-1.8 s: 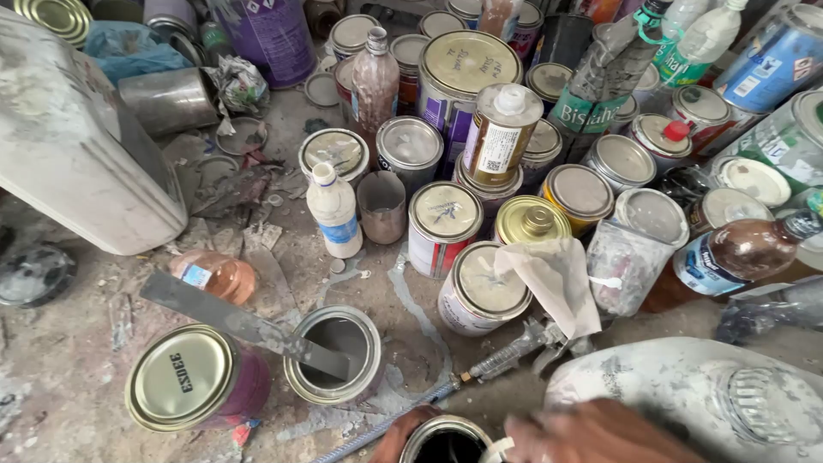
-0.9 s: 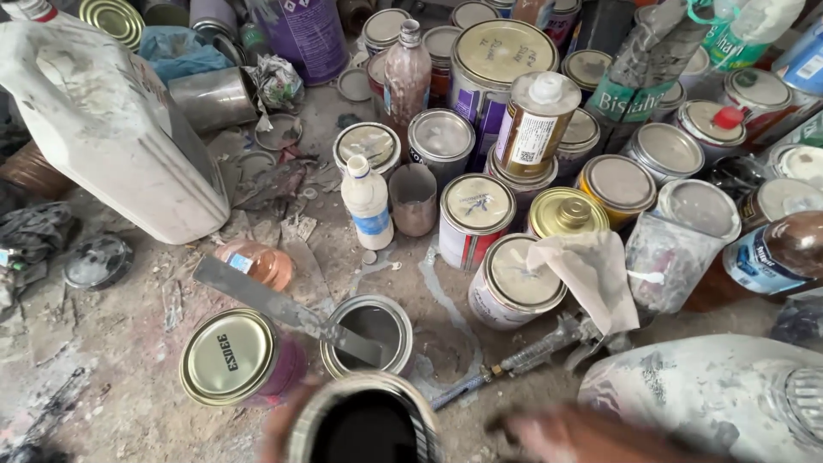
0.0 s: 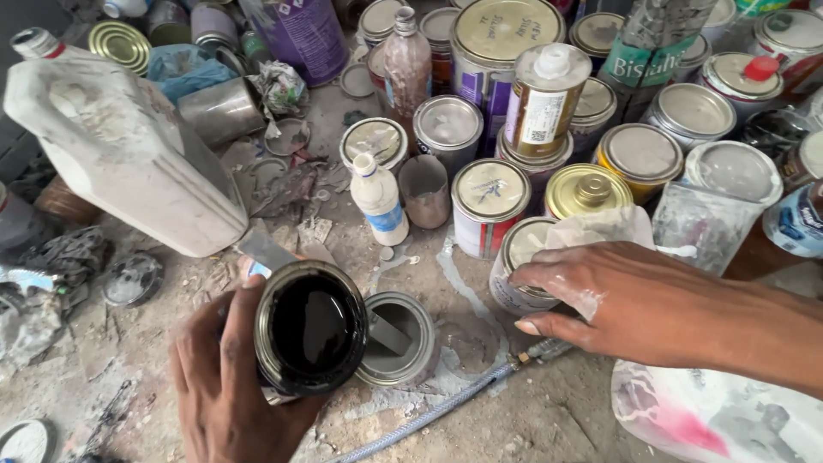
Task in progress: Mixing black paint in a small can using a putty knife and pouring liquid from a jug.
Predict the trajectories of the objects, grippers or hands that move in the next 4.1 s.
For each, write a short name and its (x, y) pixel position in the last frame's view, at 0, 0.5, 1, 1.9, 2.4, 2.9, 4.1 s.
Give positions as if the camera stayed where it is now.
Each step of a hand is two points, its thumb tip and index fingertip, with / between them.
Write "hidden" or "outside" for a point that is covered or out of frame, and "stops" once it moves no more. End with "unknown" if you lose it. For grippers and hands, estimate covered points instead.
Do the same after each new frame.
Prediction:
small dark purple can of black paint: (309, 329) (285, 320) (277, 322) (281, 326) (293, 323) (293, 325) (287, 328)
left hand: (339, 367)/(243, 280) (334, 362)/(268, 278) (336, 364)/(263, 283) (328, 366)/(272, 284) (329, 365)/(243, 271) (329, 363)/(235, 271) (319, 367)/(231, 275)

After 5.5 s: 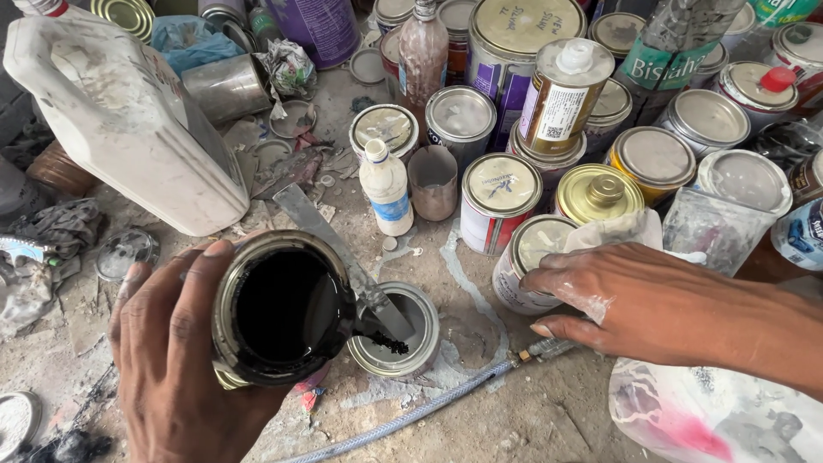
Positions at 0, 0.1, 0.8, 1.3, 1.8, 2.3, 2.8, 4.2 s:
small dark purple can of black paint: (279, 309) (278, 309) (296, 312) (281, 304) (290, 293) (294, 295) (280, 293) (281, 294)
left hand: (311, 347)/(217, 248) (316, 349)/(213, 249) (344, 357)/(211, 252) (344, 338)/(197, 254) (349, 328)/(213, 249) (347, 331)/(213, 248) (334, 329)/(204, 249) (335, 327)/(202, 251)
right hand: (543, 336)/(530, 295) (543, 336)/(532, 294) (498, 330)/(419, 248) (433, 367)/(336, 246) (407, 420)/(381, 289) (388, 365)/(312, 262) (434, 382)/(337, 299) (382, 417)/(318, 300)

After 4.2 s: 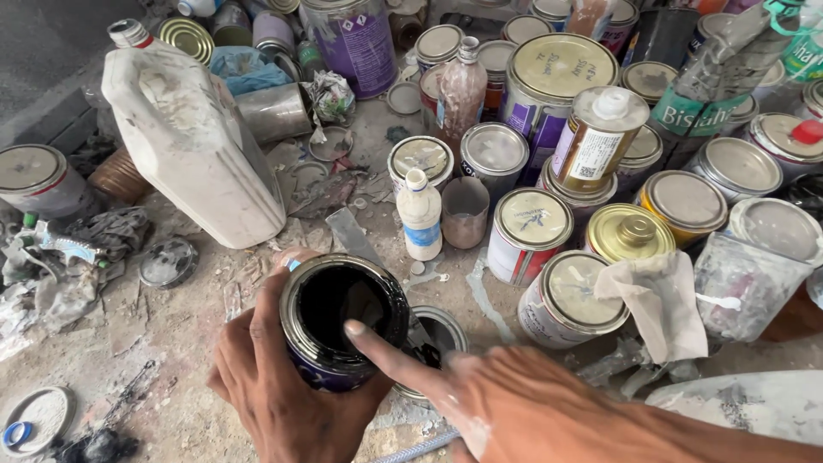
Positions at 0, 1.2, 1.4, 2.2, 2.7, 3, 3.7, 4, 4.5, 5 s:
small dark purple can of black paint: (342, 322) (362, 322) (369, 330) (198, 232) (398, 332) (482, 302) (518, 352) (517, 353) hidden (544, 252)
left hand: (388, 357)/(277, 275) (393, 355)/(273, 275) (399, 359)/(278, 277) (256, 264)/(121, 197) (353, 324)/(308, 276) (477, 380)/(369, 253) (456, 364)/(407, 283) (459, 368)/(404, 287) (540, 349)/(447, 214) (510, 296)/(462, 201)
right hand: (436, 455)/(374, 329) (479, 415)/(402, 311) (451, 444)/(366, 341) (660, 368)/(600, 235) (541, 271)/(513, 277) (584, 446)/(523, 354) (567, 456)/(527, 436) outside/(507, 429) (688, 265)/(686, 135) (724, 316)/(713, 218)

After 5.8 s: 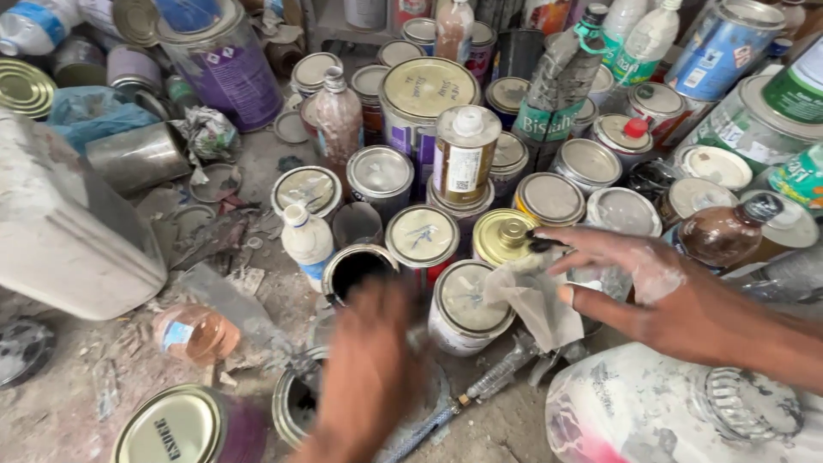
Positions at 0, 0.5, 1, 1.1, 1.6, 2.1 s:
small plain gold can lid: hidden hidden hidden (460, 402) (371, 273) (370, 272)
right hand: (567, 301)/(549, 227) (593, 239)/(547, 265) (591, 256)/(537, 271) (591, 253)/(541, 262) (554, 296)/(521, 296) (550, 314)/(514, 303)

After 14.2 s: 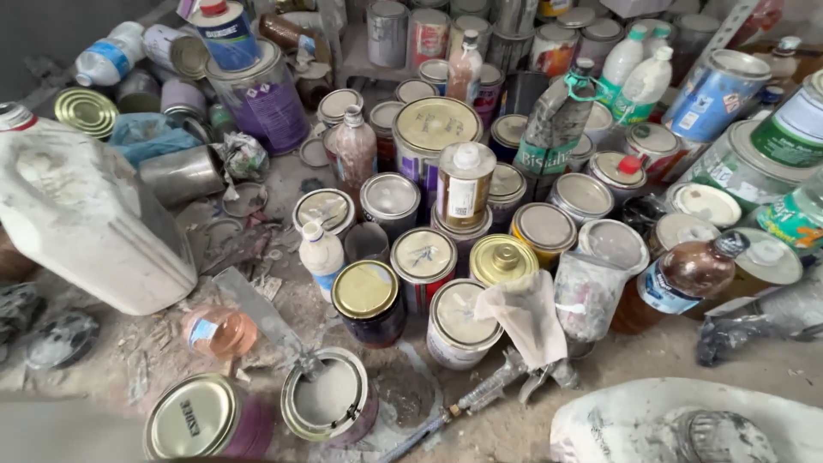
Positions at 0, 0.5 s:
left hand: outside/(587, 414) (222, 431)/(214, 399)

